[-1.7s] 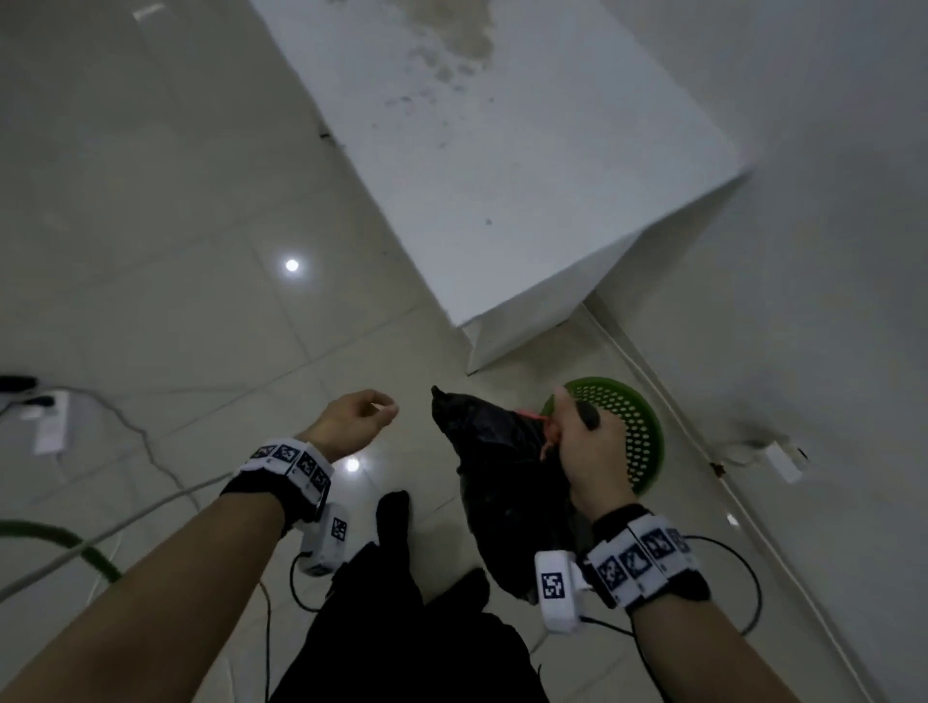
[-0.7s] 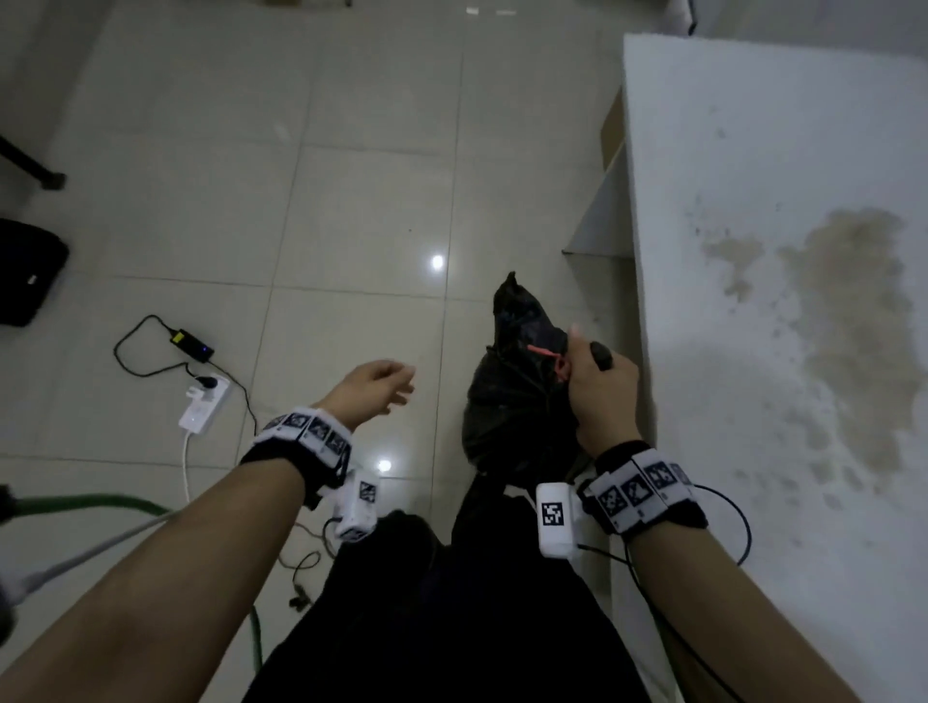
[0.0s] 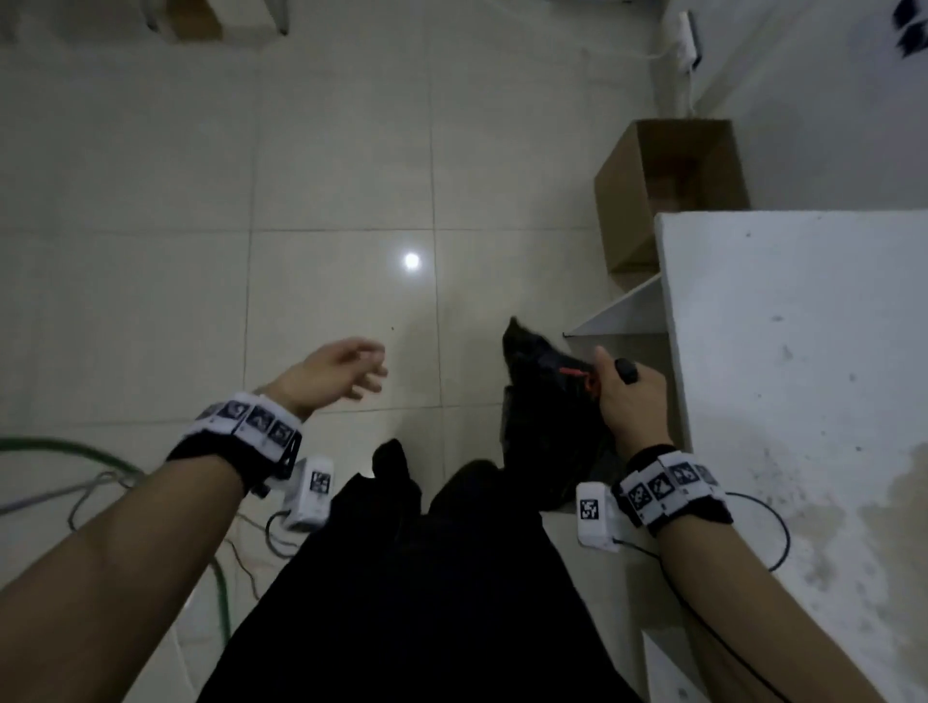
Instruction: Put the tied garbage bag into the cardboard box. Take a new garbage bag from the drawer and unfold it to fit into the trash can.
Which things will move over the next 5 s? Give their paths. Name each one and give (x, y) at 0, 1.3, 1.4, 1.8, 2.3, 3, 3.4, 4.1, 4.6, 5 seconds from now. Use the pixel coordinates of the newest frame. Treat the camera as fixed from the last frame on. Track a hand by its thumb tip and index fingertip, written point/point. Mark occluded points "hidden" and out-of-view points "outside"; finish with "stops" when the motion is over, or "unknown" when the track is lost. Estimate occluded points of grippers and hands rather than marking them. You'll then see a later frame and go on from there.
tied black garbage bag with red drawstring: (551, 417) (751, 24) (741, 51) (672, 162) (669, 168) (677, 179) (677, 179) hidden hidden hidden
left hand: (379, 356)/(384, 355) (649, 59)/(642, 73) (661, 85)/(656, 94) (650, 152)/(660, 125) (651, 148)/(661, 122) (604, 47)/(594, 58) (621, 127)/(614, 143) (506, 383)/(502, 381) outside (593, 668)/(585, 655)
right hand: (602, 344)/(612, 387) (812, 13)/(798, 32) (792, 46)/(781, 61) (705, 161)/(697, 161) (685, 172)/(705, 176) (710, 92)/(702, 95) (525, 207)/(512, 211) (417, 487)/(418, 477) (332, 658)/(325, 645) outside

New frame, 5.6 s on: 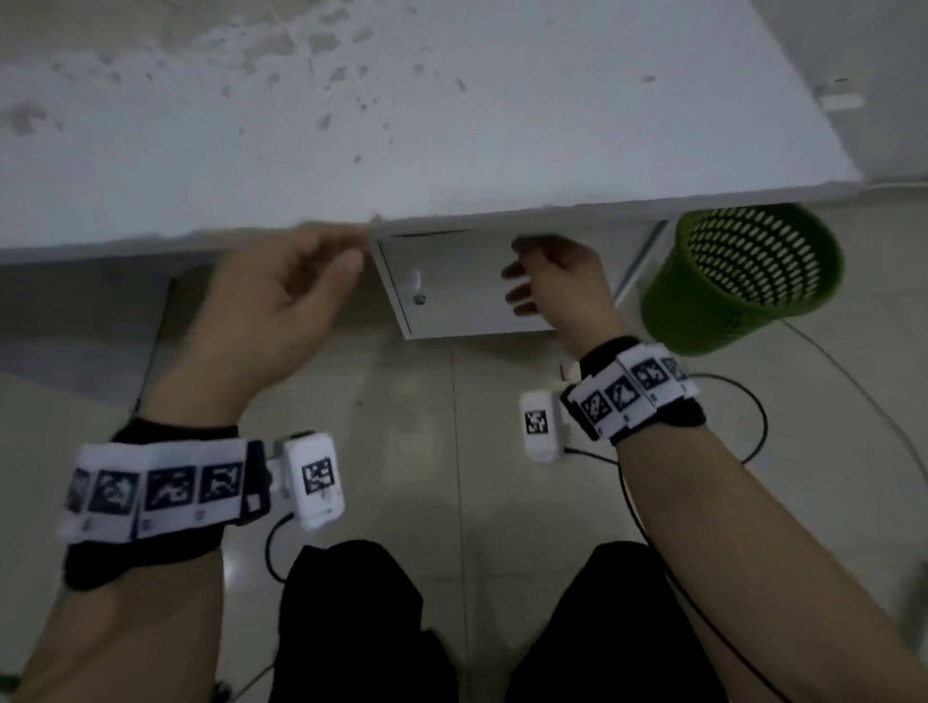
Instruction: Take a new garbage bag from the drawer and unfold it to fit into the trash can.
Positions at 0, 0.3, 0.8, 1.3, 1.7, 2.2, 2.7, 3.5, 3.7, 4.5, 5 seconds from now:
new black garbage bag: hidden hidden hidden (503, 302) (514, 275) (493, 133) (363, 147) (355, 118) (385, 201) outside outside
white desk drawer: hidden (533, 210) (567, 267) (582, 346) (585, 347) (579, 345) (555, 288) hidden hidden hidden hidden
left hand: (354, 251)/(365, 229) (358, 217)/(352, 184) (349, 217)/(360, 187) (454, 351)/(490, 249) (453, 329)/(479, 286) (413, 142)/(381, 119) (322, 200)/(318, 201) (332, 217)/(337, 187) (312, 323)/(334, 296) (918, 530)/outside outside
right hand: (522, 241)/(511, 250) (531, 196)/(507, 222) (540, 285)/(527, 312) (561, 386)/(550, 421) (560, 384)/(545, 419) (560, 384)/(550, 429) (534, 304)/(515, 332) (546, 325)/(533, 351) (648, 426)/(637, 465) outside outside

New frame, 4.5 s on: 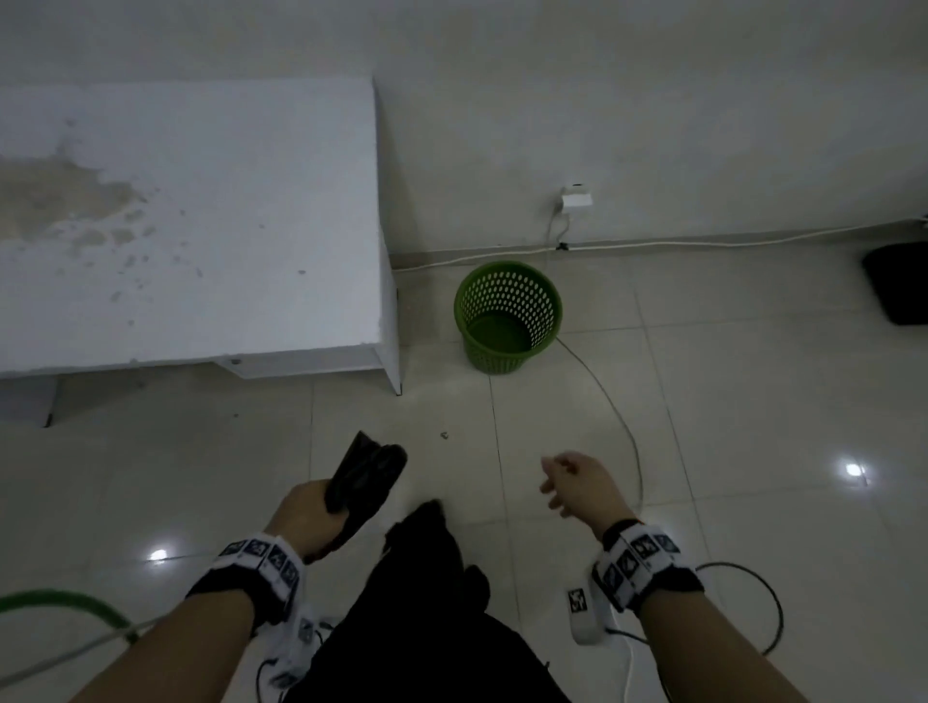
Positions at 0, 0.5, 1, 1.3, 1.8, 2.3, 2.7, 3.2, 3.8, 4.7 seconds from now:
new black garbage bag: (362, 483) (492, 329) (537, 314) (511, 309) (481, 282) (520, 257) (515, 257) (520, 265) (530, 271) (512, 268)
left hand: (346, 507)/(342, 519) (486, 351)/(484, 356) (540, 325)/(536, 330) (535, 321)/(522, 312) (474, 283)/(462, 279) (506, 271)/(471, 268) (525, 271)/(515, 262) (476, 280)/(467, 268) (528, 274)/(516, 259) (496, 234)/(492, 229)
right hand: (544, 460)/(543, 476) (600, 350)/(600, 366) (580, 286)/(579, 299) (515, 310)/(510, 307) (528, 267)/(530, 245) (531, 256)/(528, 246) (529, 287)/(509, 278) (558, 238)/(554, 238) (529, 247)/(527, 243) (524, 299)/(512, 277)

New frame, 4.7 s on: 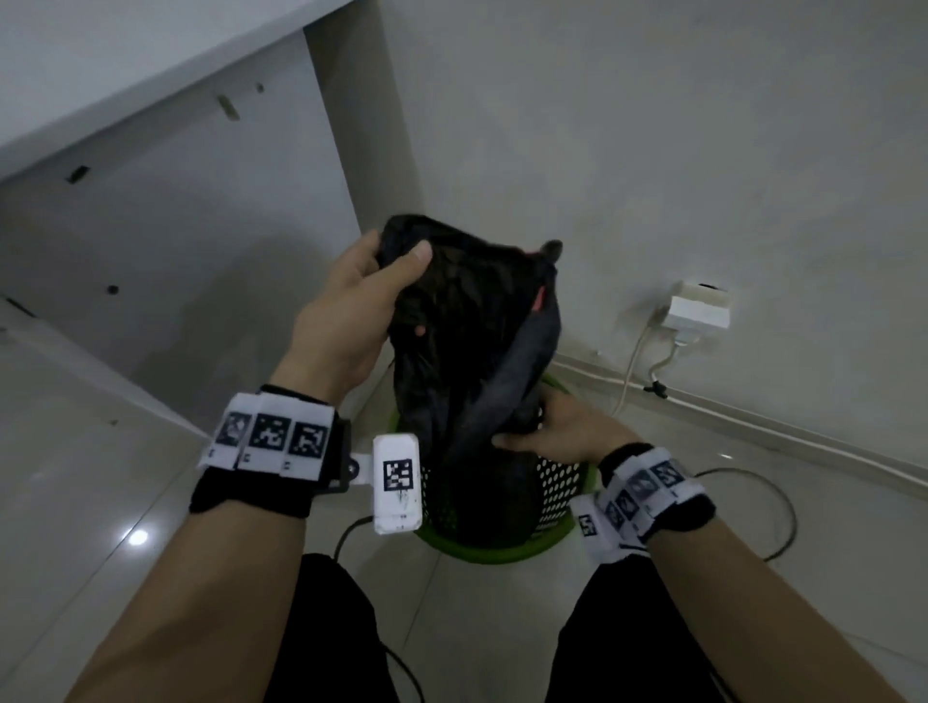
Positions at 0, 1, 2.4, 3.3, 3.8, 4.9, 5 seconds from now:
new black garbage bag: (473, 355) (462, 385) (488, 426) (484, 435) (486, 447) (491, 466) (493, 468)
green perforated trash can: (500, 493) (500, 493) (500, 493) (500, 493) (500, 493) (500, 493) (477, 492)
left hand: (423, 246)/(432, 244) (333, 308)/(333, 332) (422, 391)/(411, 352) (433, 338)/(427, 354) (415, 384)/(411, 405) (361, 473)/(365, 468) (417, 480)/(410, 474)
right hand: (491, 434)/(501, 385) (570, 307)/(568, 297) (583, 396)/(577, 362) (599, 404)/(583, 358) (592, 423)/(583, 398) (658, 513)/(675, 499) (676, 506)/(687, 481)

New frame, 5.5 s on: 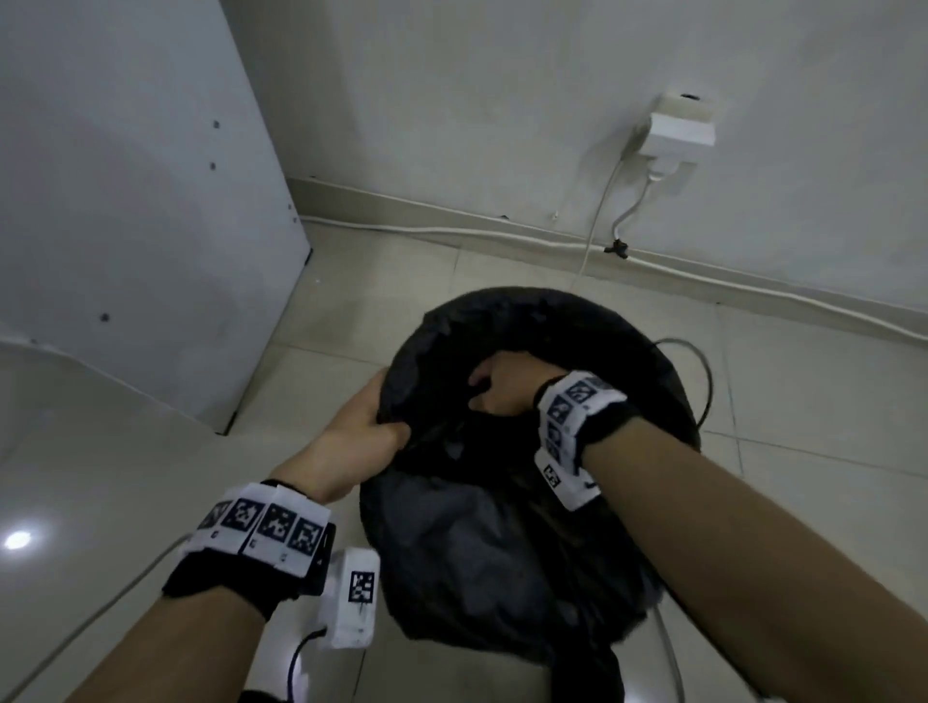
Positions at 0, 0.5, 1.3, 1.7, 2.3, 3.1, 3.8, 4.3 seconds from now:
new black garbage bag: (519, 467) (526, 502) (530, 493) (545, 503) (513, 472) (452, 328) (478, 305) (469, 291)
green perforated trash can: (522, 471) (510, 503) (518, 484) (534, 492) (509, 472) (451, 344) (477, 326) (477, 326)
left hand: (407, 439)/(429, 372) (408, 442)/(421, 399) (411, 416)/(413, 360) (407, 423)/(398, 419) (384, 400)/(384, 385) (338, 355)/(338, 353) (420, 407)/(435, 405) (457, 397)/(464, 413)
right hand: (470, 400)/(473, 378) (447, 478)/(443, 480) (427, 490)/(411, 482) (448, 480)/(453, 473) (445, 459)/(471, 471) (607, 319)/(591, 327) (493, 415)/(490, 400) (470, 409)/(458, 400)

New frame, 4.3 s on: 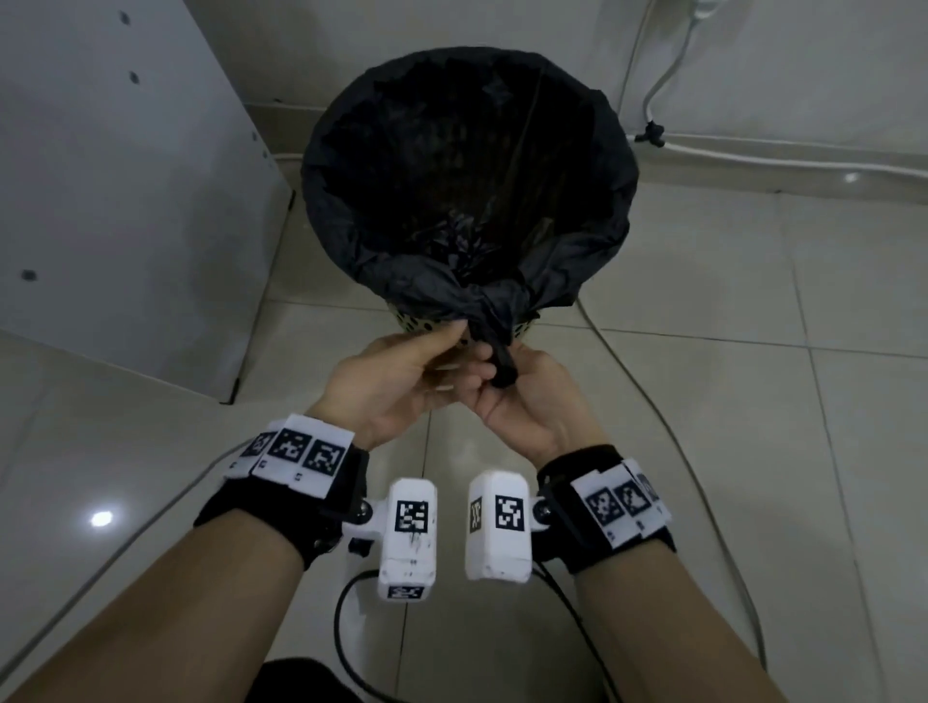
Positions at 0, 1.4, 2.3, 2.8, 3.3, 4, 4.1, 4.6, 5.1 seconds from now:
new black garbage bag: (470, 196) (471, 188) (476, 184) (474, 175) (480, 185) (478, 182) (479, 182) (485, 184) (487, 183)
left hand: (467, 324)/(479, 345) (459, 318)/(473, 322) (484, 316)/(498, 326) (494, 307)/(487, 303) (500, 319)/(513, 323) (494, 317)/(494, 312) (492, 318)/(494, 310) (504, 319)/(499, 319) (513, 322)/(513, 317)
right hand: (487, 340)/(470, 330) (501, 335)/(491, 332) (501, 335)/(502, 333) (489, 342)/(491, 318) (512, 326)/(505, 330) (509, 325)/(506, 320) (517, 315)/(507, 321) (517, 323)/(531, 337) (547, 310)/(542, 312)

